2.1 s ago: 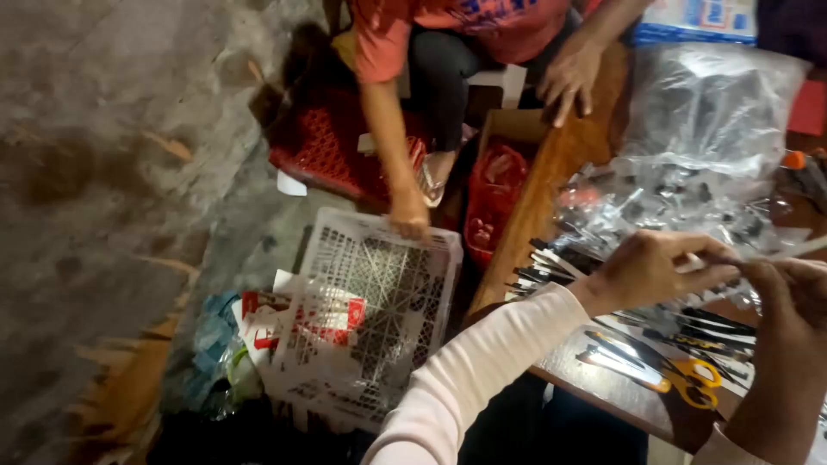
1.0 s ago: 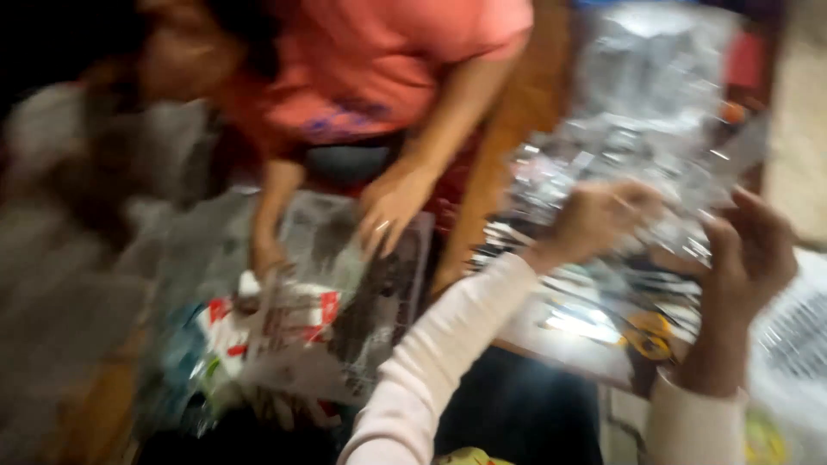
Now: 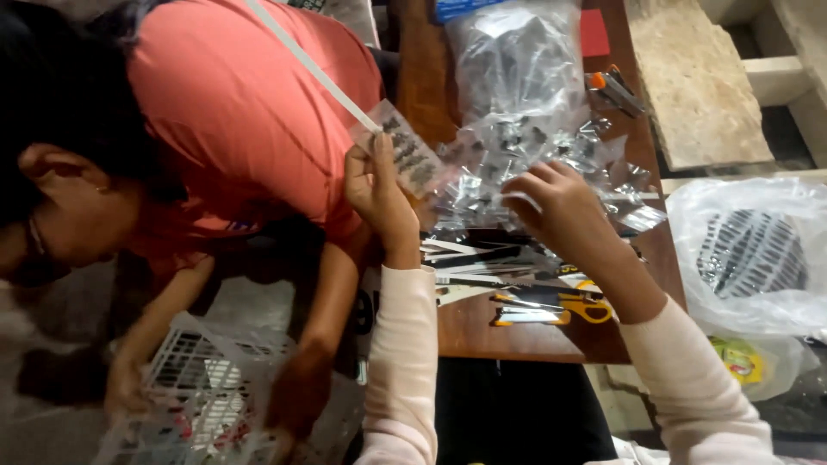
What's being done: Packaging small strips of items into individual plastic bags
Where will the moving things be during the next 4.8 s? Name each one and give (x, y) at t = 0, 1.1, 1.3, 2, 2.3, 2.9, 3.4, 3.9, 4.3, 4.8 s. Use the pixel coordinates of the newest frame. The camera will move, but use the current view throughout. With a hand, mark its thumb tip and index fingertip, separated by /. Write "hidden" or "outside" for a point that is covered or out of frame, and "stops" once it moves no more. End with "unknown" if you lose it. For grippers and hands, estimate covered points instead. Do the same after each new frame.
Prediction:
white card strip with stapled packets: (381, 133) (486, 148) (546, 166) (563, 167) (564, 163) (549, 163) (555, 169) (547, 166) (547, 177) (525, 163)
small clear packet of dark pieces: (504, 200) (535, 195) (559, 177) (560, 179) (568, 181) (556, 180) (561, 185) (554, 186) (553, 192) (533, 181)
left hand: (382, 140)/(384, 143) (486, 159)/(484, 154) (537, 194)/(538, 192) (544, 192)/(546, 185) (556, 190)/(557, 185) (533, 186)/(535, 181) (536, 186)/(538, 182) (522, 184)/(524, 178) (524, 189)/(526, 185) (518, 182)/(522, 178)
right hand: (507, 200)/(505, 193) (558, 186)/(553, 179) (583, 184)/(581, 162) (578, 175)/(576, 160) (581, 174)/(577, 159) (579, 197)/(573, 188) (588, 192)/(584, 184) (596, 195)/(586, 193) (598, 219)/(584, 200) (632, 170)/(607, 152)

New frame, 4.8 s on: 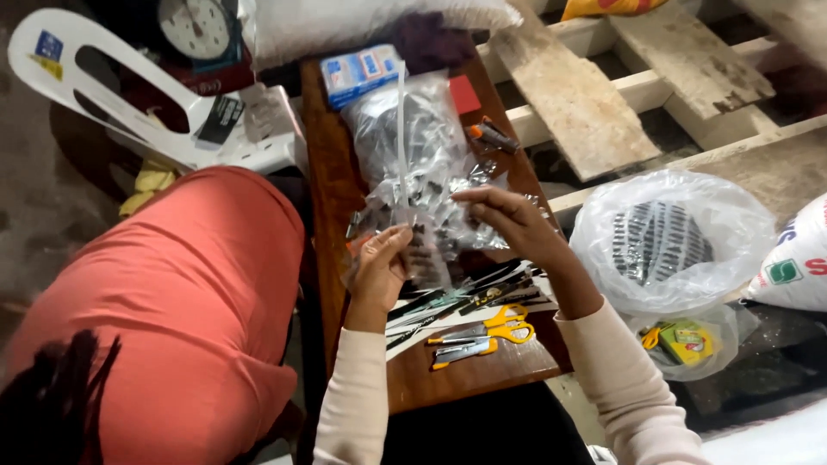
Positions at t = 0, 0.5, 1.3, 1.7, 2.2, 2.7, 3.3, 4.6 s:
white card strip with stapled packets: (407, 217) (433, 225) (426, 228) (425, 220) (430, 216) (428, 217) (432, 218) (449, 229)
small clear packet of dark pieces: (419, 230) (437, 233) (433, 235) (434, 229) (443, 229) (440, 229) (444, 232) (457, 229)
left hand: (406, 234)/(409, 230) (425, 241)/(427, 233) (419, 242)/(419, 235) (424, 231)/(426, 227) (434, 235)/(431, 231) (429, 231)/(430, 225) (433, 233)/(432, 230) (448, 241)/(445, 233)
right hand: (477, 208)/(455, 197) (449, 224)/(442, 216) (443, 227)/(446, 227) (443, 228)/(445, 227) (448, 228)/(451, 224) (446, 234)/(450, 232) (495, 187)/(497, 183) (469, 214)/(472, 209)

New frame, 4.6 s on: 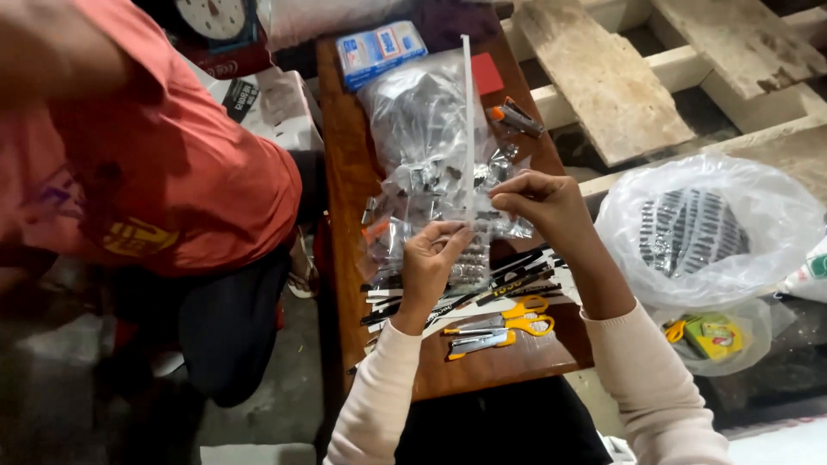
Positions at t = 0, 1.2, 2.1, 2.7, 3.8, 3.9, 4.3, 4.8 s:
white card strip with stapled packets: (470, 217) (472, 215) (465, 217) (462, 216) (431, 208) (434, 208) (446, 208) (464, 213)
yellow and metal stapler: (482, 341) (482, 341) (482, 341) (482, 341) (506, 310) (520, 259) (510, 192) (498, 215)
small clear packet of dark pieces: (479, 217) (477, 224) (473, 228) (468, 228) (440, 220) (443, 221) (454, 221) (460, 222)
left hand: (469, 229)/(467, 221) (470, 233)/(474, 222) (466, 227)/(462, 217) (461, 226)/(457, 218) (433, 224)/(433, 220) (436, 222)/(433, 216) (448, 222)/(444, 215) (467, 227)/(460, 218)
right hand: (493, 202)/(496, 196) (472, 215)/(482, 199) (474, 217)/(476, 183) (476, 221)/(490, 170) (480, 327)/(472, 291) (494, 293)/(493, 250) (489, 215)/(487, 183) (472, 247)/(471, 206)

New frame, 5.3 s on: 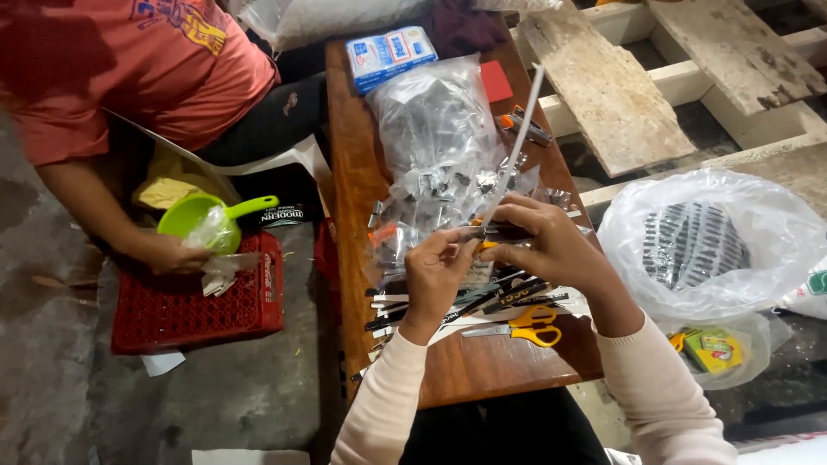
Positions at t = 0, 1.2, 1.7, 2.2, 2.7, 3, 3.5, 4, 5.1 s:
white card strip with stapled packets: (486, 222) (488, 224) (486, 225) (450, 219) (456, 224) (458, 230) (468, 232) (466, 226) (417, 201)
yellow and metal stapler: (504, 234) (502, 233) (498, 229) (494, 334) (501, 347) stops
small clear packet of dark pieces: hidden hidden hidden (456, 229) hidden hidden hidden hidden (431, 212)
left hand: (481, 239)/(478, 228) (479, 241)/(476, 232) (478, 241)/(476, 231) (451, 230)/(448, 225) (449, 243)/(448, 231) (453, 254)/(451, 235) (458, 258)/(454, 238) (462, 238)/(456, 226) (426, 218)/(418, 208)
right hand: (476, 260)/(486, 231) (475, 256)/(493, 232) (473, 249)/(484, 228) (482, 358)/(471, 329) (488, 256)/(500, 218) (467, 232)/(474, 225) (470, 234)/(481, 226) (468, 235)/(466, 216) (456, 269)/(454, 223)

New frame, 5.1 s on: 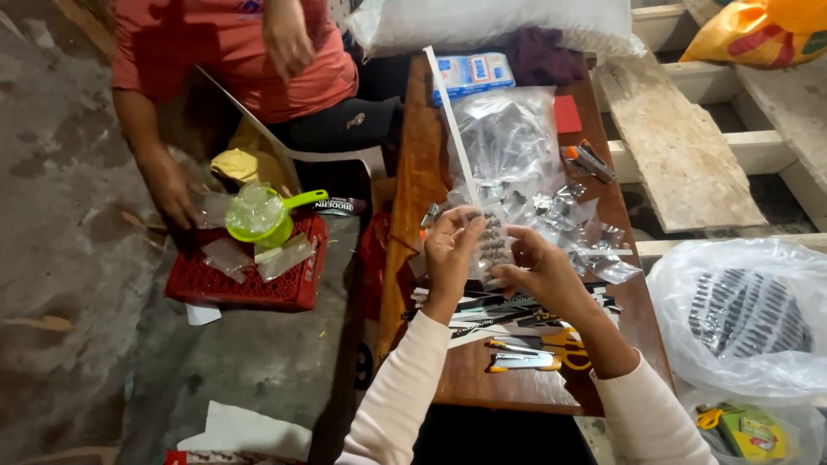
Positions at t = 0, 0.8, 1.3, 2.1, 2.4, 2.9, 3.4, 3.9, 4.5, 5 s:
white card strip with stapled packets: (476, 204) (433, 200) (458, 207) (490, 212) (495, 217) (512, 223) (546, 240) (550, 241) (537, 243) (532, 237)
small clear packet of dark pieces: (487, 216) (440, 208) hidden hidden hidden hidden hidden hidden hidden hidden
small clear packet of dark pieces: hidden (555, 209) (549, 208) (560, 215) (543, 224) (565, 225) (549, 244) (548, 248) (539, 252) (536, 243)
left hand: (483, 220)/(476, 210) (433, 212)/(443, 221) (460, 217)/(457, 214) (493, 234)/(498, 224) (494, 234)/(501, 225) (508, 241)/(506, 230) (551, 262)/(548, 245) (548, 262)/(545, 244) (537, 253)/(536, 242) (533, 247)/(531, 239)
right hand: (499, 274)/(506, 232) (541, 224)/(545, 211) (544, 213)/(547, 214) (552, 248)/(552, 211) (545, 237)/(543, 223) (576, 217)/(574, 213) (554, 230)/(562, 221) (542, 229)/(557, 218) (529, 234)/(544, 217) (543, 226)/(545, 218)

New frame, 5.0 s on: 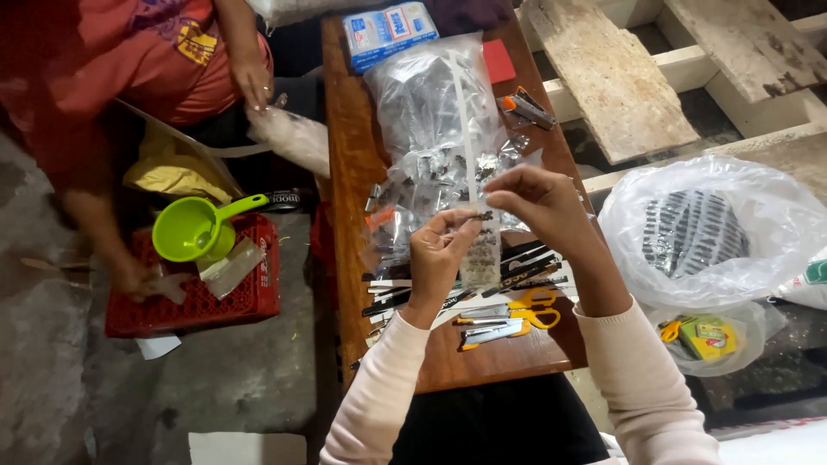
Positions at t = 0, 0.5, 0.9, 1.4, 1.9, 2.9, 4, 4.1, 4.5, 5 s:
white card strip with stapled packets: (476, 209) (478, 211) (479, 212) (471, 208) (470, 208) (457, 201) (486, 210) stops
yellow and metal stapler: (495, 333) (495, 333) (495, 333) (495, 333) (495, 333) (485, 340) (512, 212) (512, 215) (509, 218) (504, 215)
small clear packet of dark pieces: (481, 216) (482, 218) (481, 218) (479, 213) (476, 212) (464, 210) (478, 219) (480, 220) hidden hidden
left hand: (478, 220)/(475, 211) (482, 223)/(478, 211) (478, 226)/(476, 217) (473, 219)/(470, 211) (470, 217)/(467, 211) (459, 215)/(459, 211) (478, 224)/(481, 211) stops
right hand: (484, 197)/(485, 187) (478, 204)/(482, 204) (478, 202)/(482, 205) (492, 186)/(487, 184) (483, 200)/(489, 203) (463, 351)/(462, 324) (485, 244)/(492, 205) (485, 246)/(493, 212) (479, 246)/(490, 215) (478, 237)/(487, 214)

